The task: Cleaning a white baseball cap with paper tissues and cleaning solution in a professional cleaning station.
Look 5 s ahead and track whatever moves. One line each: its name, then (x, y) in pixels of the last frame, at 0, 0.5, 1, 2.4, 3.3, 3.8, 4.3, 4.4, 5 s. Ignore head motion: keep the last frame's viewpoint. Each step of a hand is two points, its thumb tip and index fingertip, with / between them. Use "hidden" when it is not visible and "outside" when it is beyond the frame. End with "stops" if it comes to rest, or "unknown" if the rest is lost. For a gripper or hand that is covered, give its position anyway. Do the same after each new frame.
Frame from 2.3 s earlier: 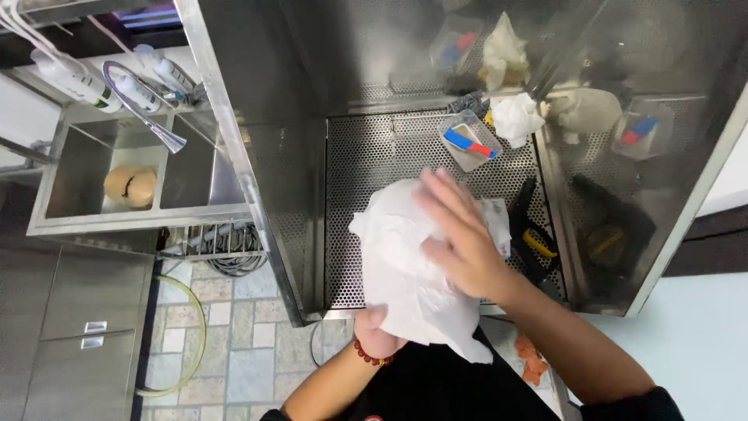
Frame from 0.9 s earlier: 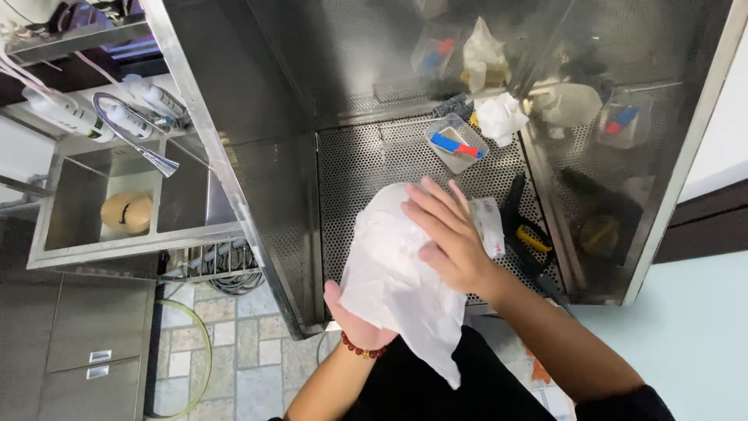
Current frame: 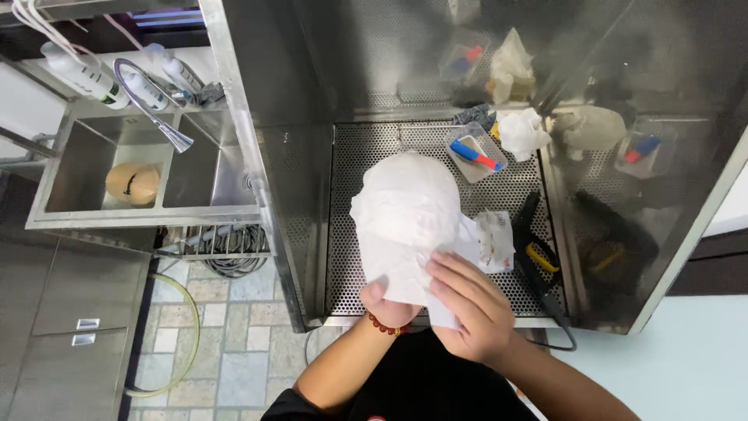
white baseball cap: (406, 225) (401, 225) (390, 229) (411, 234) (410, 228) (411, 227) (418, 238) (414, 232) (422, 254)
white paper tissue: (450, 281) (446, 286) (523, 140) stops
left hand: (371, 281)/(415, 237) (384, 303)/(425, 235) (378, 294)/(411, 237) (399, 204)/(403, 189) (375, 198)/(376, 189) (382, 210)/(380, 194) (369, 206)/(371, 191) (370, 208)/(372, 193) (381, 229)/(405, 201)
right hand: (430, 299)/(433, 277) (469, 344)/(433, 264) (433, 274)/(415, 255) (433, 210)/(431, 196) (461, 190)/(423, 184) (442, 200)/(452, 174) (439, 216)/(435, 180) (438, 214)/(435, 185) (446, 213)/(443, 189)

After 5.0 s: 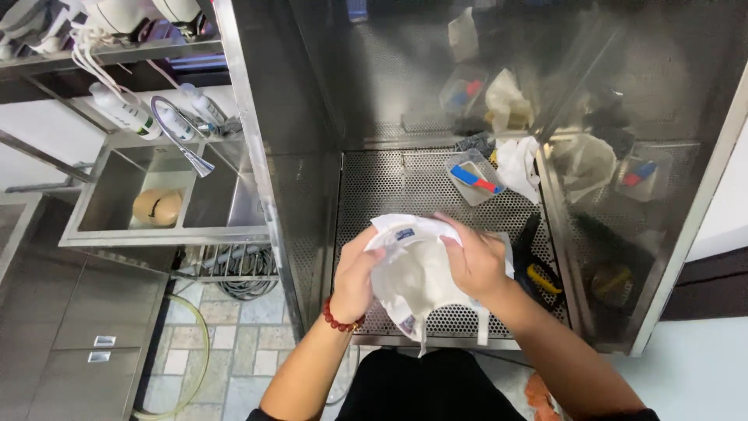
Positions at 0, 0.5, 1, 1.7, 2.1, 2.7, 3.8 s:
white baseball cap: (418, 272) (411, 271) (410, 276) (401, 251) (409, 241) (412, 223) (425, 222)
left hand: (379, 248)/(402, 222) (374, 239)/(394, 217) (376, 246)/(399, 235) (405, 250)/(405, 234) (413, 272)/(413, 240) (406, 273)/(417, 250) (364, 282)/(409, 250)
right hand: (442, 234)/(438, 211) (440, 240)/(430, 214) (437, 246)/(439, 229) (429, 246)/(421, 231) (431, 267)/(426, 245) (434, 278)/(431, 246) (405, 336)/(388, 278)

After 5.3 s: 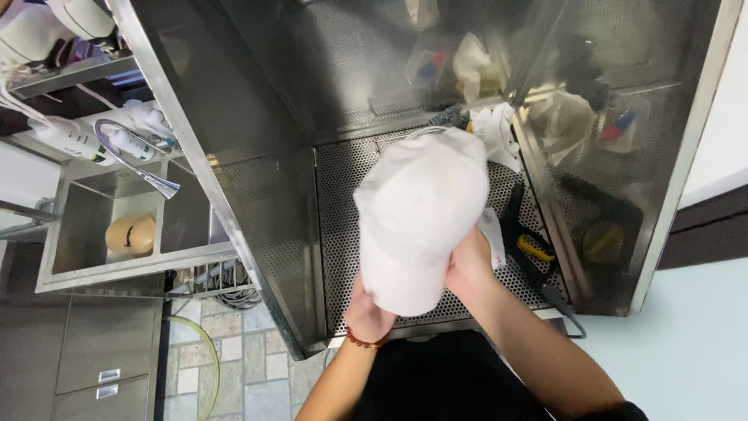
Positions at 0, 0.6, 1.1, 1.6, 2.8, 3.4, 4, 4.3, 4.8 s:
white baseball cap: (418, 219) (441, 241) (421, 256) (352, 297) (386, 294) (389, 284) (403, 289) (388, 277) (396, 276)
left hand: (380, 296)/(385, 240) (380, 269)/(388, 286) (389, 271)/(399, 266) (319, 289)/(345, 252) (367, 302)/(396, 258) (370, 294)/(409, 273) (366, 304)/(409, 258) (342, 315)/(401, 249) (329, 280)/(392, 242)
right hand: (458, 205)/(438, 199) (449, 220)/(427, 214) (429, 235)/(412, 233) (432, 249)/(444, 236) (416, 289)/(426, 288) (395, 273)/(392, 227) (419, 251)/(410, 212) (381, 295)/(376, 243) (380, 334)/(365, 273)

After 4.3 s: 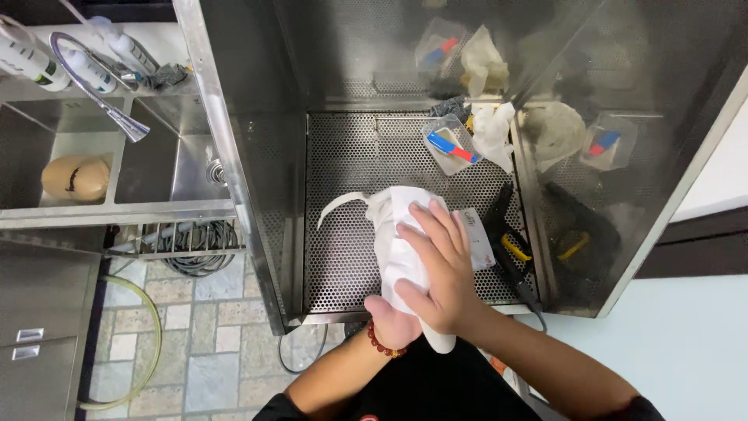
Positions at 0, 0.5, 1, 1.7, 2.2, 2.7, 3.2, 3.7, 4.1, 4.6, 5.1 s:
white baseball cap: (406, 263) (408, 262) (416, 279) (422, 269) (391, 302) (392, 292) (387, 294) (397, 289) (393, 294) (399, 285) (379, 303)
white paper tissue: (409, 243) (411, 239) (403, 244) (421, 265) (395, 255) (396, 243) (384, 243) (393, 241) (391, 268) (396, 273) (389, 271)
left hand: (358, 298)/(418, 235) (335, 261)/(407, 227) (396, 279)/(437, 244) (401, 296)/(438, 250) (307, 265)/(395, 224) (356, 270)/(393, 232) (342, 263)/(386, 227) (360, 263)/(390, 236) (373, 284)/(403, 256) (386, 308)/(414, 275) (339, 265)/(388, 243)
right hand: (404, 281)/(406, 226) (402, 321)/(388, 256) (407, 274)/(395, 242) (450, 243)/(433, 207) (448, 254)/(436, 208) (397, 260)/(418, 203) (428, 239)/(422, 201) (404, 280)/(420, 226) (406, 289)/(400, 244) (434, 268)/(412, 232) (438, 241)/(416, 221)

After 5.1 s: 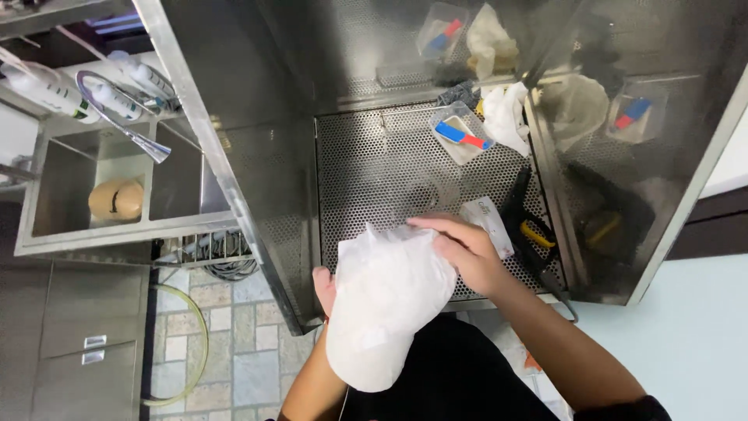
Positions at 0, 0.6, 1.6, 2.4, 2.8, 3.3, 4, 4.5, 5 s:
white baseball cap: (383, 306) (391, 269) (388, 252) (392, 248) (404, 225) (394, 233) (375, 249) (376, 258) (365, 264)
white paper tissue: (392, 275) (401, 249) (383, 237) (379, 240) (403, 207) (399, 218) (383, 232) (384, 241) (360, 245)
white paper tissue: hidden hidden hidden hidden hidden hidden (502, 224) (476, 196) (419, 242)
left hand: (343, 271)/(391, 245) (335, 243)/(382, 226) (360, 291)/(386, 243) (398, 294)/(412, 251) (359, 287)/(382, 240) (311, 255)/(368, 219) (290, 270)/(342, 236) (285, 274)/(341, 243) (284, 277)/(344, 243)
right hand: (439, 242)/(415, 222) (441, 207)/(431, 202) (399, 300)/(381, 240) (380, 232)/(375, 202) (382, 322)/(352, 257) (461, 243)/(481, 208) (521, 219)/(525, 217) (515, 219)/(512, 214) (446, 280)/(438, 273)

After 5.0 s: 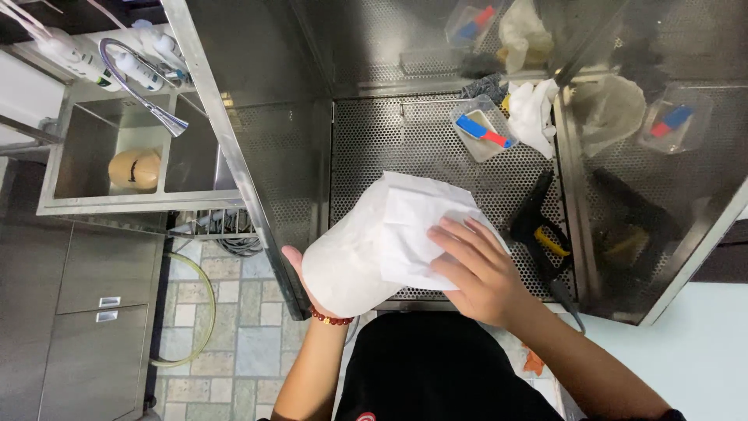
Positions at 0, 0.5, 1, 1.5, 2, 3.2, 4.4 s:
white baseball cap: (368, 248) (374, 250) (363, 265) (366, 274) (366, 283) (369, 285) (386, 291)
white paper tissue: (365, 228) (365, 220) (355, 232) (349, 241) (348, 245) (354, 249) (367, 263)
white paper tissue: (423, 230) (419, 216) (399, 234) (398, 224) (397, 228) (400, 234) (414, 238)
left hand: (286, 253)/(349, 225) (286, 259)/(365, 215) (354, 239)/(389, 211) (362, 245)/(390, 217) (376, 249)/(394, 213) (407, 249)/(412, 218) (418, 252)/(421, 224)
right hand: (447, 271)/(440, 263) (414, 252)/(415, 198) (413, 255)/(418, 197) (399, 272)/(400, 209) (402, 263)/(400, 215) (405, 283)/(401, 224) (447, 207)/(438, 182)

